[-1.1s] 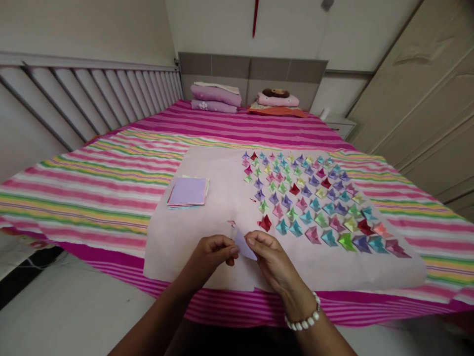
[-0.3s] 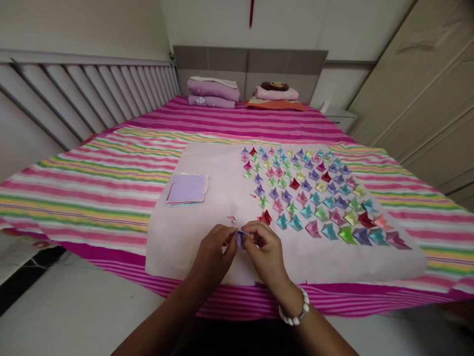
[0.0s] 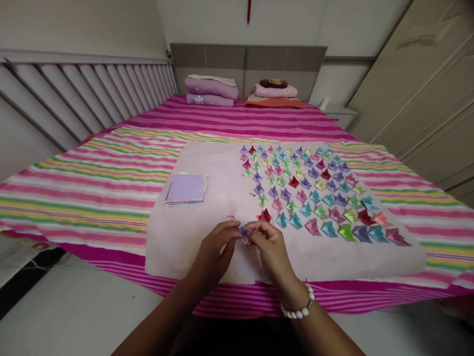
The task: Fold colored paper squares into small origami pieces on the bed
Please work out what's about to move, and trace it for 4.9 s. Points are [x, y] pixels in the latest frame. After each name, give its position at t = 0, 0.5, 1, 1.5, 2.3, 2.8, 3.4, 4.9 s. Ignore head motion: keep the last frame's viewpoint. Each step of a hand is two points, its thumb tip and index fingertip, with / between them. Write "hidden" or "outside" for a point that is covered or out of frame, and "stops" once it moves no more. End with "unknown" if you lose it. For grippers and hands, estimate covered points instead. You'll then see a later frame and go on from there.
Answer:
small folded lavender origami piece: [244, 233] [238, 231] [237, 236] [232, 241] [239, 233] [239, 237] [238, 245] [237, 239]
left hand: [235, 240]/[244, 236] [236, 234]/[239, 233] [239, 231]/[237, 234] [229, 225]/[225, 246] [234, 238]/[231, 234] [239, 241]/[235, 238] [236, 241]/[233, 242] [236, 238]/[230, 228]
right hand: [246, 231]/[246, 228] [237, 239]/[239, 239] [233, 242]/[239, 253] [231, 245]/[237, 257] [238, 240]/[241, 233] [240, 243]/[242, 236] [240, 243]/[239, 239] [241, 239]/[243, 219]

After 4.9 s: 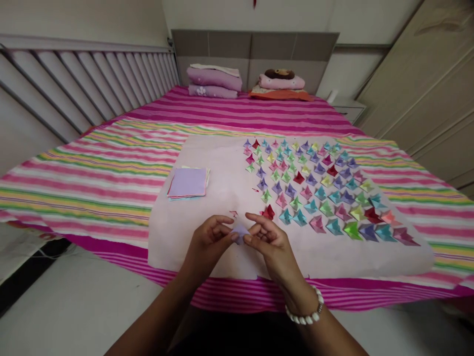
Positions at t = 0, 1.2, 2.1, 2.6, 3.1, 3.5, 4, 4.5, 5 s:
small folded lavender origami piece: [240, 234] [241, 232] [245, 249] [254, 256] [254, 249] [249, 242] [241, 232] [233, 222] [228, 216]
left hand: [239, 234]/[232, 224] [238, 233]/[244, 234] [241, 245]/[236, 256] [252, 249]/[241, 261] [254, 242]/[237, 253] [247, 231]/[241, 248] [234, 229]/[234, 226] [230, 220]/[232, 220] [227, 215]/[228, 217]
right hand: [244, 235]/[246, 215] [244, 235]/[246, 221] [247, 248]/[248, 246] [261, 252]/[261, 257] [264, 248]/[258, 237] [257, 241]/[255, 238] [248, 232]/[249, 231] [237, 222]/[238, 218] [231, 215]/[229, 216]

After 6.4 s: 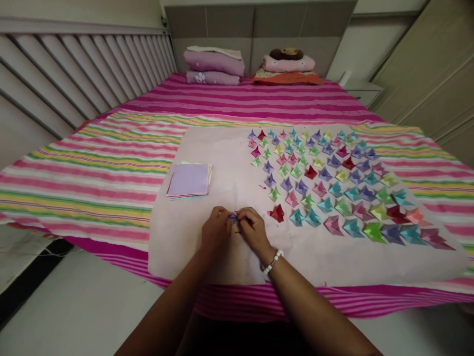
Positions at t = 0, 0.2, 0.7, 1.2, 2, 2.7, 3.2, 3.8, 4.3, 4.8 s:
small folded lavender origami piece: [233, 218] [233, 218] [235, 218] [236, 216] [258, 172] stops
lavender paper square: [188, 180] [188, 180] [188, 180] [188, 180] [188, 180] [188, 180] [188, 180] [190, 180] [177, 175] [166, 192]
left hand: [225, 222]/[233, 216] [225, 221]/[232, 216] [230, 219]/[233, 217] [229, 217]/[234, 216] [228, 226]/[231, 216] [200, 194]/[199, 182] [198, 196]/[194, 181] [197, 196]/[194, 182] [170, 182]/[177, 180] [146, 190]/[157, 177]
right hand: [243, 221]/[239, 221] [243, 221]/[240, 222] [241, 221]/[239, 222] [242, 223]/[233, 219] [263, 175]/[259, 181] [222, 194]/[214, 186] [212, 198]/[205, 189] [209, 201]/[202, 189] [205, 202]/[202, 189] [219, 195]/[214, 190]

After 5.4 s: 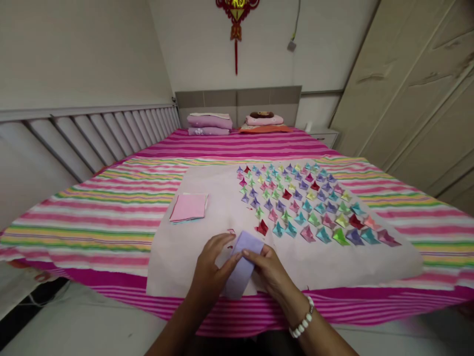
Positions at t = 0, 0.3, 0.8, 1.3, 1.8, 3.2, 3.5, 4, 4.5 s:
lavender paper square: [242, 262] [254, 274] [257, 255] [252, 263] [250, 259] [269, 279] [269, 276] [267, 281] [264, 275]
left hand: [239, 254]/[236, 238] [253, 275]/[250, 264] [242, 253]/[253, 247] [247, 254]/[250, 249] [255, 266]/[259, 259] [264, 279]/[263, 281] [262, 280]/[258, 256] [260, 279]/[260, 272] [258, 270]/[253, 272]
right hand: [243, 250]/[241, 246] [254, 253]/[254, 250] [268, 257]/[268, 252] [280, 284]/[267, 267] [268, 275]/[266, 274] [275, 267]/[273, 262] [275, 265]/[274, 240] [271, 277]/[268, 258] [261, 280]/[260, 266]

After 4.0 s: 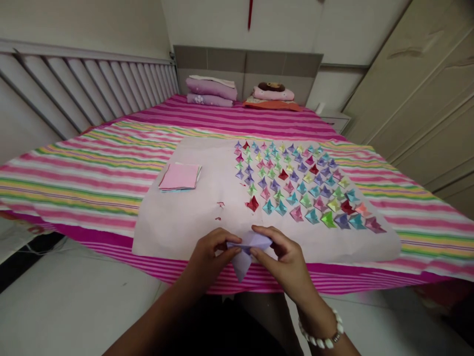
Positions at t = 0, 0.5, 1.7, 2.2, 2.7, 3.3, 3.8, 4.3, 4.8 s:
lavender paper square: [246, 250] [242, 245] [241, 258] [239, 256] [241, 253] [240, 242] [237, 242] [232, 233] [233, 234]
left hand: [240, 248]/[241, 242] [239, 240]/[235, 241] [240, 242]/[233, 251] [241, 242]/[241, 252] [240, 240]/[236, 248] [239, 240]/[235, 224] [230, 242]/[231, 218] [232, 234]/[232, 220] [231, 230]/[238, 222]
right hand: [252, 247]/[251, 230] [240, 249]/[242, 237] [272, 218]/[267, 230] [247, 238]/[246, 237] [245, 244]/[246, 236] [243, 241]/[237, 234] [245, 238]/[236, 232] [243, 235]/[232, 229] [244, 231]/[234, 224]

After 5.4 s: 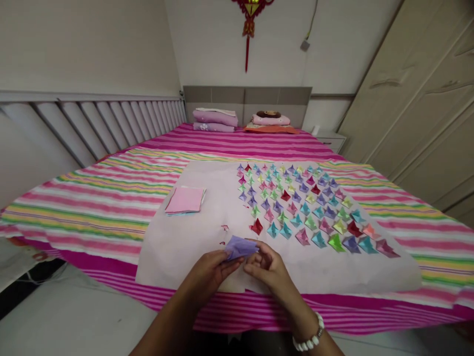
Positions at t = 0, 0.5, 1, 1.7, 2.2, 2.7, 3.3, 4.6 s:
lavender paper square: [241, 248] [243, 250] [242, 256] [245, 260] [244, 259] [246, 261] [246, 261] [245, 267]
left hand: [235, 251]/[242, 251] [238, 263]/[229, 241] [237, 269]/[233, 262] [235, 274]/[245, 272] [237, 280]/[239, 255] [232, 267]/[238, 261] [239, 274]/[241, 270] [242, 283]/[243, 273]
right hand: [246, 264]/[245, 245] [245, 256]/[244, 259] [243, 266]/[246, 270] [249, 266]/[248, 267] [252, 262]/[250, 268] [253, 263]/[253, 270] [253, 261]/[252, 267] [256, 275]/[255, 249]

